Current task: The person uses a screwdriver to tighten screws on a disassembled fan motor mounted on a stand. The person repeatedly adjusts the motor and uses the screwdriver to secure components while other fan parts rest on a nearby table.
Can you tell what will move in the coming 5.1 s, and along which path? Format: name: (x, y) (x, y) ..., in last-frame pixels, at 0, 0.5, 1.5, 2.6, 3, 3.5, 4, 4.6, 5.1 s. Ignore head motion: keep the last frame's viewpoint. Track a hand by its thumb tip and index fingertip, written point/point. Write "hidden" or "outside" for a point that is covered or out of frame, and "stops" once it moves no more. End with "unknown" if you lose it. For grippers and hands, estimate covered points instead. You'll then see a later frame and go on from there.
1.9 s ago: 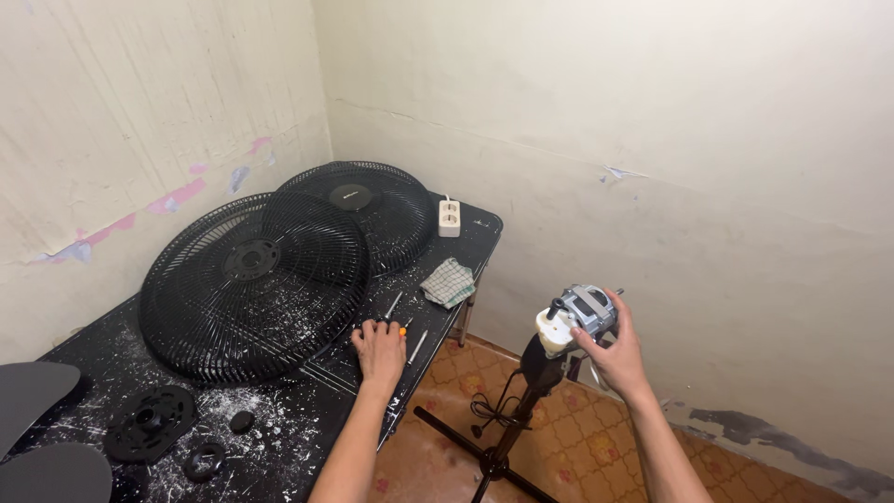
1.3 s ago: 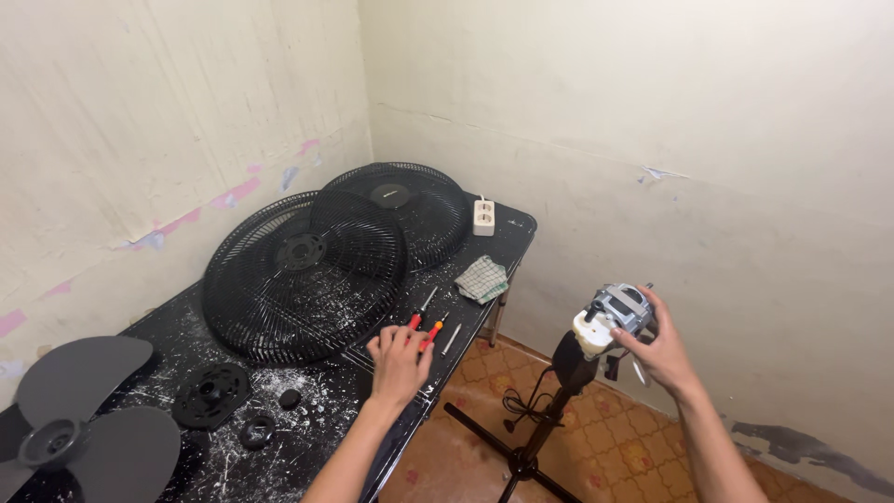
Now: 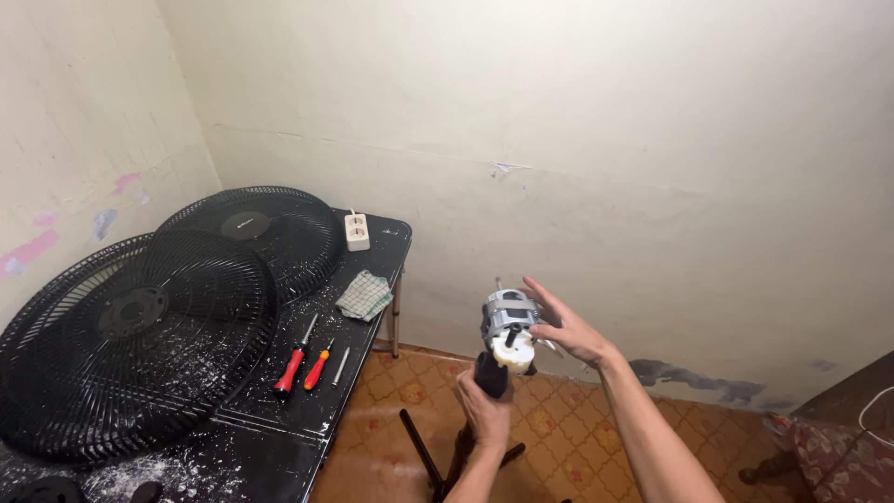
silver fan motor with white gearbox: (510, 323) (509, 342) (506, 346) (517, 342) (527, 348) (524, 352) (519, 359) stops
black fan stand: (465, 440) (465, 461) (477, 441) outside stops
small metal screw: hidden hidden hidden hidden hidden hidden outside (470, 431) (549, 444)
left hand: (511, 375)/(476, 366) (517, 405)/(477, 347) (518, 375)/(506, 357) (347, 468)/(345, 456) outside outside outside (456, 432)/(469, 430) (467, 423)/(514, 399)
right hand: (529, 330)/(527, 277) (565, 390)/(562, 391) (511, 361)/(518, 313) (531, 346)/(529, 303) (546, 348)/(542, 307) (543, 354)/(539, 311) (586, 344)/(591, 324) (502, 452)/(504, 426) (551, 450)/(546, 436)

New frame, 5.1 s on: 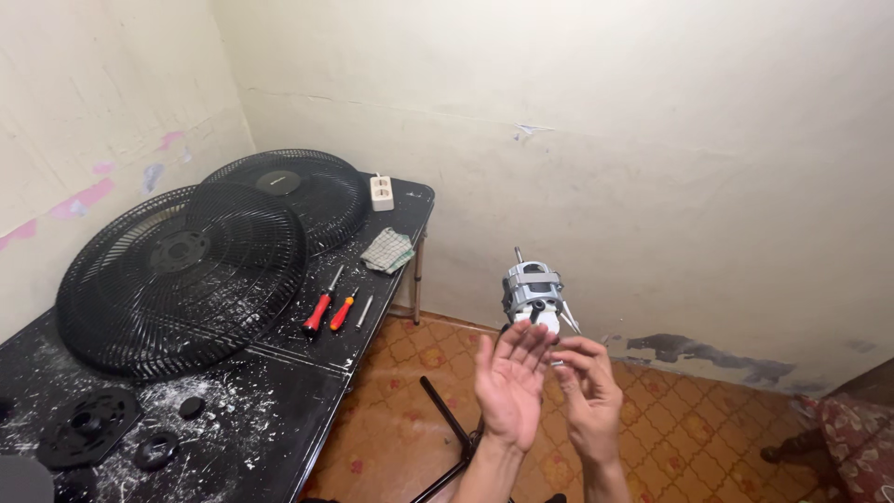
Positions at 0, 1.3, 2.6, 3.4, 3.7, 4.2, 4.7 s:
silver fan motor with white gearbox: (534, 292) (536, 291) (501, 283) (510, 289) stops
black fan stand: (471, 444) (488, 393) (463, 395) stops
small metal screw: (555, 363) (554, 385) (523, 320) hidden hidden hidden hidden
left hand: (481, 339)/(525, 322) (534, 352)/(516, 324) (504, 324)/(458, 284) (506, 309)/(484, 283) stops
right hand: (556, 368)/(553, 356) (555, 391)/(550, 384) (525, 329)/(526, 319) (532, 326)/(533, 325) stops

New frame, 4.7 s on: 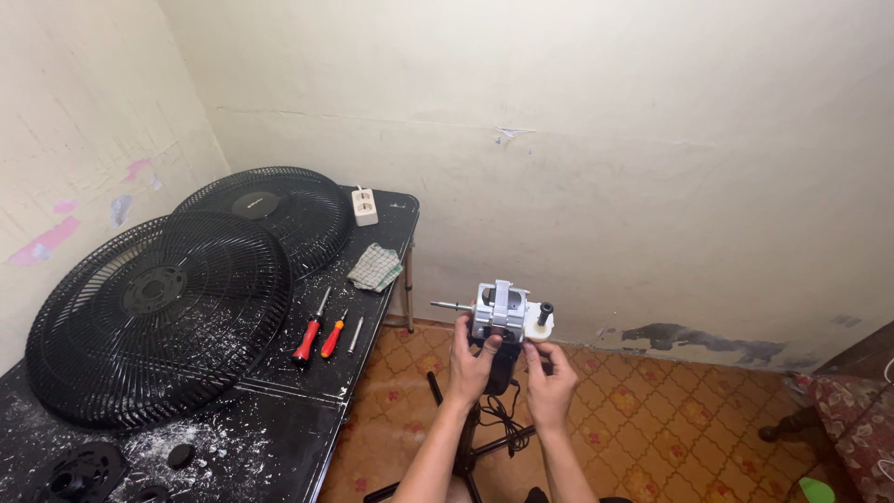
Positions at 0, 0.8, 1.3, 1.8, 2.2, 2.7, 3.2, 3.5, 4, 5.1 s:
red and orange screwdriver: (334, 337) (334, 337) (334, 337) (334, 337) (334, 337) (325, 329) (389, 341) (467, 355) (498, 357) (487, 351)
left hand: (501, 337)/(479, 312) (489, 353)/(505, 354) (485, 322)/(471, 307) (410, 333)/(411, 331) (326, 346)/(313, 347) (325, 336)/(311, 335) (392, 352)/(403, 345) (471, 364)/(482, 348) (497, 363)/(510, 343) (491, 355)/(507, 341)
right hand: (530, 347)/(530, 347) (533, 341)/(528, 340) (524, 339)/(519, 335) (531, 340)/(522, 335) (530, 345)/(522, 339) (532, 346)/(524, 342) (533, 343)/(526, 341) (535, 342)/(532, 342) (536, 340)/(533, 342) (508, 380)/(505, 356)

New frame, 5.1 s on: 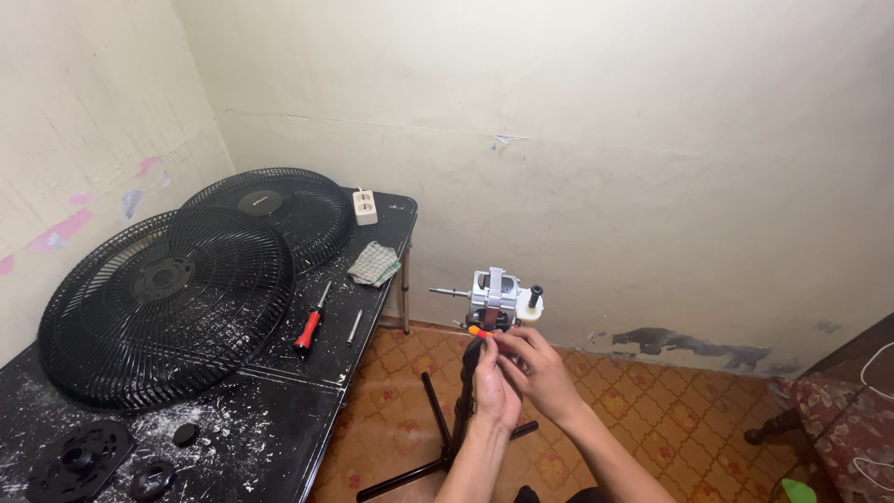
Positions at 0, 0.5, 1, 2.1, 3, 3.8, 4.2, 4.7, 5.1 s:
silver fan motor with white gearbox: (497, 296) (494, 295) (499, 293) (498, 294) (489, 298) (490, 298) (484, 297) (482, 286) (482, 286)
red and orange screwdriver: (482, 334) (567, 341) (562, 333) (559, 333) (542, 331) (547, 342) (547, 339) (544, 331) (547, 317)
left hand: (485, 339)/(501, 327) (466, 336)/(491, 333) (469, 339)/(493, 332) (465, 339)/(493, 333) (506, 335)/(494, 337) (507, 334)/(498, 325) (502, 335)/(494, 333) (508, 339)/(496, 336) (538, 323)/(543, 312)
right hand: (501, 358)/(498, 335) (588, 356)/(586, 339) (581, 347)/(578, 331) (577, 345)/(572, 332) (549, 344)/(547, 329) (548, 348)/(543, 343) (545, 346)/(544, 334) (548, 339)/(553, 324) (554, 317)/(552, 309)

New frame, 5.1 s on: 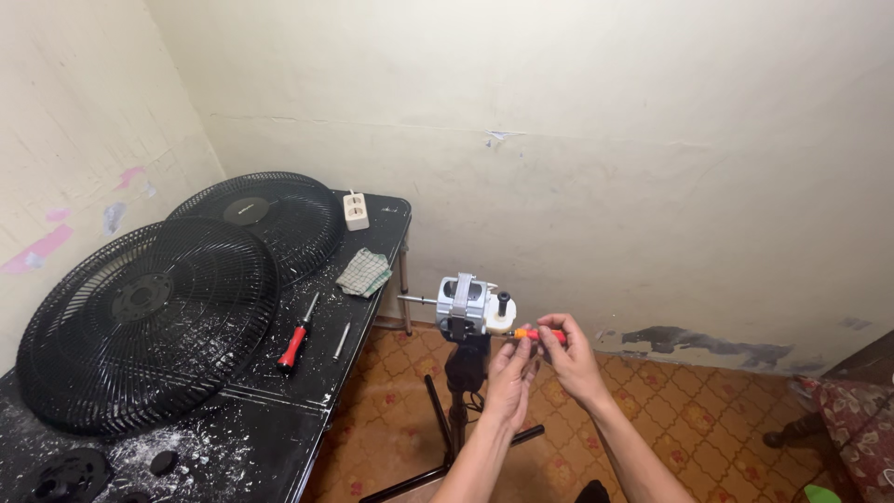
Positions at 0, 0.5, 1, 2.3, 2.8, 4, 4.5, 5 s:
silver fan motor with white gearbox: (465, 303) (465, 303) (465, 303) (472, 297) (478, 293) (478, 287) (476, 283) (484, 283)
left hand: (525, 341)/(531, 327) (518, 333)/(532, 335) (520, 343)/(525, 335) (487, 299)/(464, 267) (484, 298)/(469, 267) (499, 338)/(478, 322) (483, 320)/(432, 264) (487, 321)/(477, 269)
right hand: (544, 332)/(541, 322) (552, 352)/(548, 335) (549, 360)/(552, 334) (544, 368)/(532, 343) (551, 354)/(548, 346) (538, 345)/(536, 333) (528, 363)/(533, 343) (537, 348)/(548, 316)

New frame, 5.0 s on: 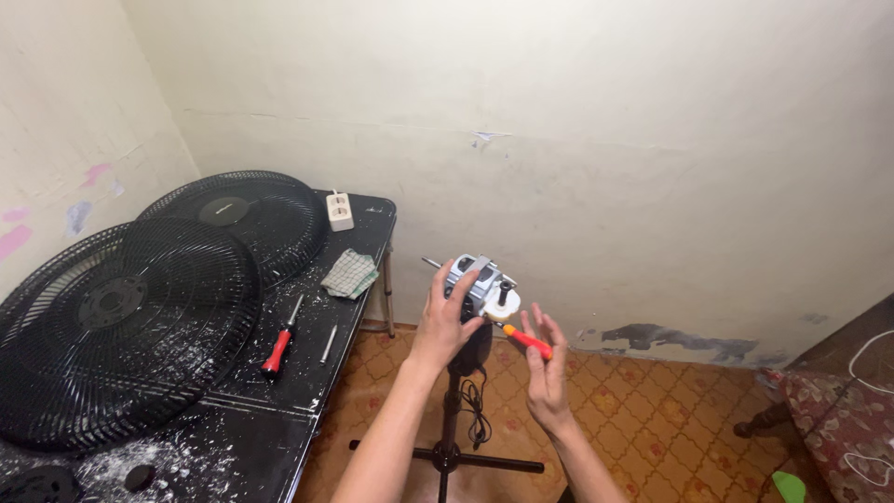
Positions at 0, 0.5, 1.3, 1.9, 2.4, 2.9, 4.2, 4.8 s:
red and orange screwdriver: (521, 337) (518, 342) (518, 349) (516, 341) (519, 346) (514, 350) (512, 359) (514, 361)
left hand: (483, 322)/(474, 269) (482, 322)/(472, 271) (481, 325)/(469, 273) (480, 327)/(468, 277) (482, 331)/(468, 279) (486, 334)/(472, 282) (497, 350)/(515, 344) (491, 348)/(509, 339)
right hand: (534, 348)/(544, 316) (537, 359)/(540, 331) (523, 372)/(540, 352) (527, 359)/(537, 342) (529, 366)/(538, 353) (523, 365)/(532, 352) (528, 352)/(511, 364) (520, 383)/(528, 372)

